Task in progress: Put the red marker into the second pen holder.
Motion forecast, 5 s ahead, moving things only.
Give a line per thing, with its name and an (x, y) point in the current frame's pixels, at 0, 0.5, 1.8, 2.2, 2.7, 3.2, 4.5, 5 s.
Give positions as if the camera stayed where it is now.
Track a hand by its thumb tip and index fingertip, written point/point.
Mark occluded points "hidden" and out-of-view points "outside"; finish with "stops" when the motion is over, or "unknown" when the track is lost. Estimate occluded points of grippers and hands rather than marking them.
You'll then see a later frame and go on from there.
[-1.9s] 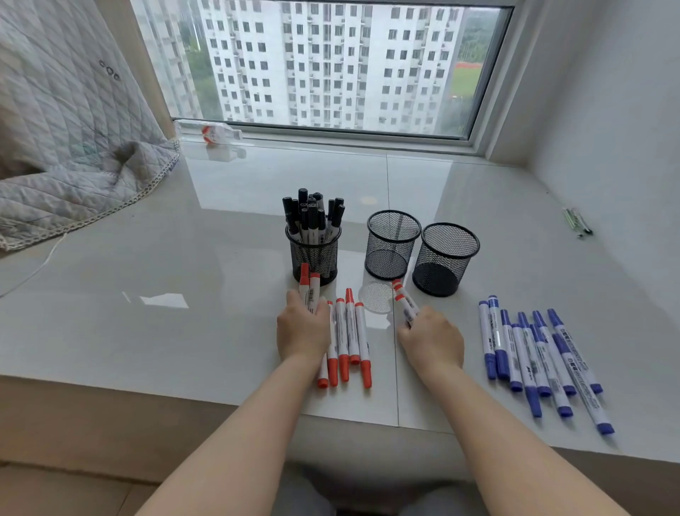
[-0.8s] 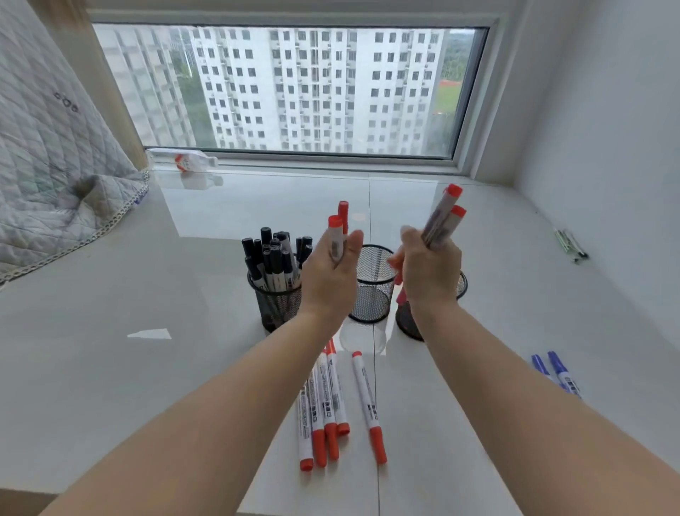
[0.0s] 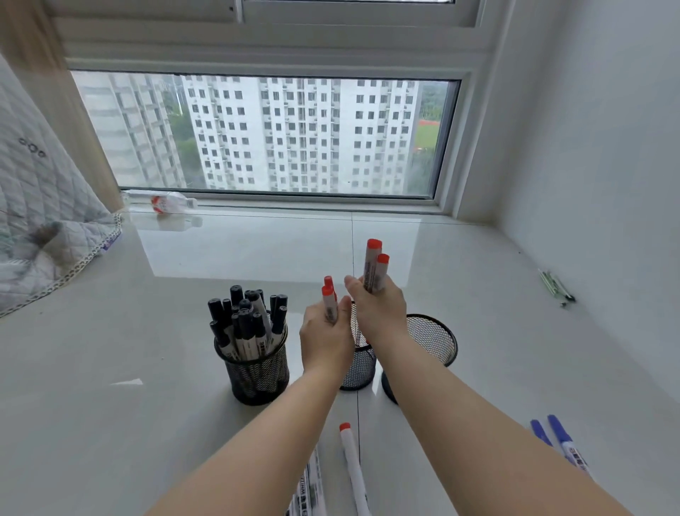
bunch of red markers: (330, 315) (321, 344) (335, 369) (335, 369) (335, 369) (335, 369) hidden hidden
bunch of red markers: (374, 282) (372, 311) (370, 363) (370, 363) (370, 363) (370, 363) hidden hidden
bunch of red markers: (307, 492) (307, 492) (307, 492) (291, 487) (254, 482) (248, 465) (321, 323) (315, 359)
bunch of red markers: (352, 471) (352, 471) (352, 471) (334, 466) (325, 451) (335, 453) (391, 332) (377, 343)
left hand: (344, 291)/(346, 314) (336, 321)/(336, 342) (283, 424)/(278, 402) (299, 463)/(270, 439) (248, 477)/(237, 440) (244, 479)/(231, 463) (339, 296)/(337, 312) (339, 335)/(328, 333)
right hand: (348, 274)/(354, 287) (350, 304)/(342, 316) (387, 422)/(381, 419) (345, 464)/(359, 455) (315, 455)/(338, 439) (327, 476)/(338, 478) (368, 330)/(362, 364) (362, 323)/(372, 331)

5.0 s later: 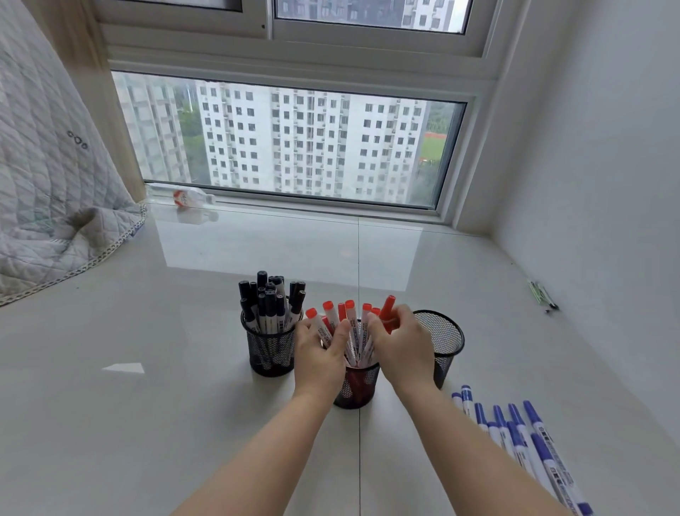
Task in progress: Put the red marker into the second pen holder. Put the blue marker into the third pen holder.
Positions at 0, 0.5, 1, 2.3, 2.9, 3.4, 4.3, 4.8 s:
bunch of red markers: (327, 336) (335, 341) (337, 346) hidden hidden hidden hidden hidden
bunch of red markers: (380, 327) (372, 338) (376, 348) hidden hidden hidden hidden hidden
bunch of blue markers: (469, 410) (469, 410) (469, 410) (452, 424) (444, 412) (426, 421) (435, 285) (425, 291)
bunch of blue markers: (501, 432) (501, 432) (501, 432) (494, 464) (488, 444) (469, 438) (520, 305) (467, 307)
left hand: (349, 318)/(340, 315) (344, 328)/(339, 303) (339, 351)/(309, 329) (472, 428)/(435, 394) (444, 435)/(428, 419) (433, 440)/(418, 440) (459, 293)/(455, 304) (441, 294)/(433, 302)
right hand: (369, 308)/(377, 316) (373, 326)/(372, 305) (394, 337)/(403, 316) (500, 452)/(525, 431) (487, 450)/(505, 433) (486, 448)/(488, 440) (495, 291)/(503, 316) (453, 294)/(445, 313)

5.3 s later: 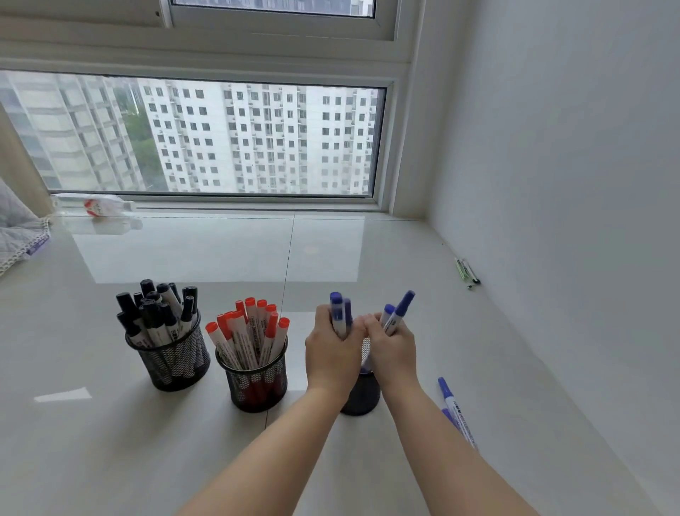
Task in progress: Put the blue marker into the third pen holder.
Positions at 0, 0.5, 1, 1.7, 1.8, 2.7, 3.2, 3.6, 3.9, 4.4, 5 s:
bunch of blue markers: (341, 328) (347, 349) (347, 349) (347, 349) (347, 349) hidden hidden hidden hidden hidden hidden
bunch of blue markers: (387, 326) (375, 350) (371, 346) (371, 346) (371, 346) hidden hidden hidden hidden hidden hidden
bunch of blue markers: (451, 469) (451, 469) (451, 469) (430, 456) (427, 436) (310, 290) (334, 319) (333, 328) (338, 351) (338, 356) hidden
bunch of blue markers: (457, 419) (457, 419) (457, 419) (474, 437) (473, 437) (426, 304) (381, 327) (380, 330) (383, 342) (375, 350) hidden
left hand: (358, 314)/(348, 320) (363, 325)/(355, 298) (436, 423)/(420, 402) (426, 429)/(403, 401) (414, 429)/(400, 402) (332, 272)/(336, 297) (347, 308)/(352, 316) (353, 322)/(352, 332) (346, 321)/(348, 326) (358, 353)/(332, 326) (352, 303)/(351, 278)
right hand: (368, 314)/(367, 331) (390, 313)/(393, 307) (463, 404)/(462, 395) (460, 420)/(466, 398) (462, 421)/(471, 407) (415, 275)/(405, 291) (367, 312)/(366, 308) (363, 326)/(371, 309) (377, 317)/(372, 314) (368, 345)/(388, 302) (402, 333)/(392, 320)

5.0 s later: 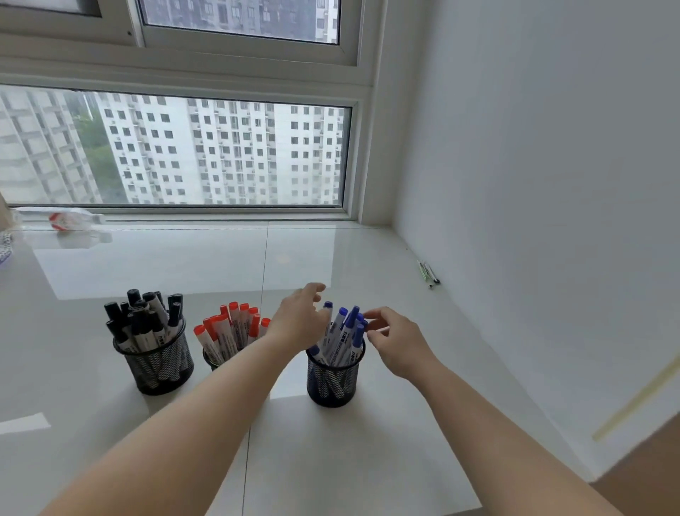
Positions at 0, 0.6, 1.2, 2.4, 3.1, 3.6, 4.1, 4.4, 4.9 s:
blue-capped white marker: (324, 332) (324, 332) (322, 318) (296, 276) (321, 319) (318, 333) (324, 358) stops
blue-capped white marker: (335, 334) (334, 334) (360, 299) (387, 291) (362, 338) (356, 347) (348, 355) stops
left hand: (327, 303)/(325, 281) (328, 307)/(332, 302) (325, 287)/(322, 284) (303, 282)/(322, 289) (334, 320)/(337, 319) (330, 324)/(303, 288) (331, 349)/(321, 326) (355, 371)/(301, 319) (356, 373)/(325, 340)
right hand: (371, 327)/(362, 316) (335, 312)/(333, 304) (378, 272)/(378, 277) (362, 296)/(354, 301) (359, 332)/(363, 333) (358, 336)/(357, 325) (360, 327)/(368, 329) (357, 299)/(355, 293) (353, 306)/(351, 319)

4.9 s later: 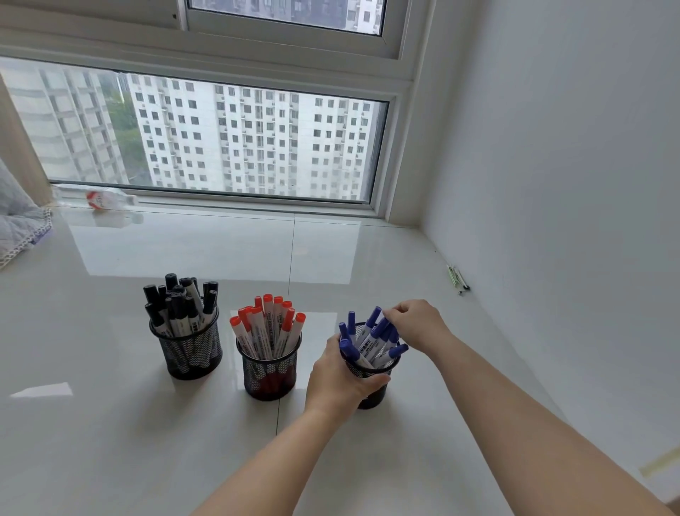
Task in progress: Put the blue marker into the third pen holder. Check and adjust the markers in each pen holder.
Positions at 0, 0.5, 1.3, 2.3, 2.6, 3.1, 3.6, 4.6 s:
black mesh pen holder: (269, 364) (269, 364) (269, 364) (269, 364) (269, 364) (269, 364) (269, 364) (256, 419)
black mesh pen holder: (369, 370) (370, 372) (369, 373) (368, 374) (369, 374) (364, 373) (359, 379) (359, 379)
blue-capped white marker: (379, 335) (425, 291) (431, 287) (396, 333) (393, 348) (379, 344) (372, 342) hidden
red-capped white marker: hidden hidden hidden hidden hidden hidden (244, 343) (233, 391)
red-capped white marker: hidden hidden hidden hidden hidden hidden (287, 341) (289, 384)
left hand: (388, 377)/(357, 340) (389, 379)/(356, 342) (388, 381)/(355, 344) (388, 380)/(354, 343) (388, 380)/(354, 346) (373, 387)/(341, 347) (236, 379)/(230, 367) (237, 399)/(241, 376)
right hand: (387, 308)/(384, 321) (464, 268)/(453, 282) (399, 293)/(389, 293) (386, 329)/(394, 283) (392, 334)/(388, 314) (394, 331)/(392, 322) (287, 376)/(290, 362) (244, 426)/(281, 382)

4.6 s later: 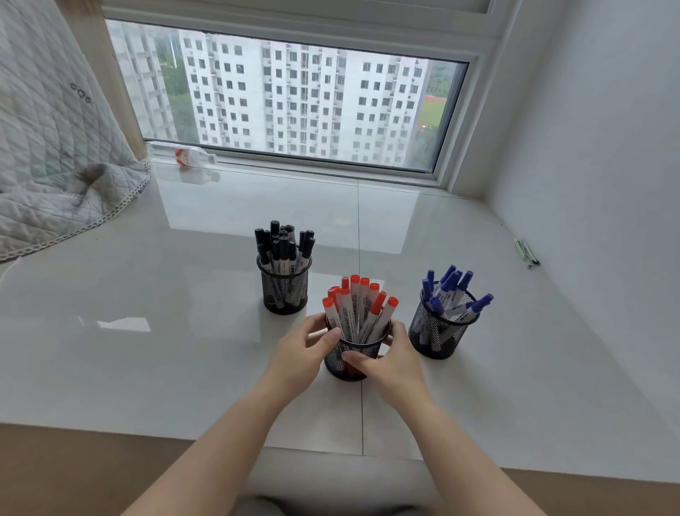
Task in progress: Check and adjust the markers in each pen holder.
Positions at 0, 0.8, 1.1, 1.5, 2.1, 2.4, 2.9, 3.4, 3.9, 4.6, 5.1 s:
black mesh pen holder: (354, 347) (352, 365) stops
red-capped white marker: (335, 322) (334, 339) (319, 326) (279, 285) (292, 293) (314, 303) (329, 331) (328, 340) (329, 343) hidden hidden
red-capped white marker: (381, 322) (379, 338) (394, 319) (431, 262) (439, 295) (408, 303) (388, 321) (387, 320) (380, 338) hidden hidden
red-capped white marker: hidden hidden hidden hidden hidden hidden (345, 334) (345, 334) (345, 334) (350, 334) (358, 341)
red-capped white marker: hidden hidden hidden hidden hidden hidden (372, 324) (372, 324) (372, 324) (374, 327) (399, 300)
left hand: (337, 330)/(338, 312) (335, 321)/(325, 327) (314, 301)/(309, 310) (245, 297)/(247, 301) (325, 314)/(321, 306) (330, 312)/(337, 324) (325, 308)/(316, 299) (331, 324)/(323, 321) (334, 323)/(325, 322) (354, 314)/(345, 302) (363, 317)/(351, 325)
right hand: (341, 353)/(371, 321) (373, 317)/(385, 323) (401, 289)/(407, 297) (462, 272)/(460, 275) (393, 305)/(401, 292) (381, 316)/(380, 315) (382, 315)/(390, 305) (380, 316)/(386, 283) (375, 319)/(377, 317) (369, 300)/(373, 298) (403, 268)/(405, 272)

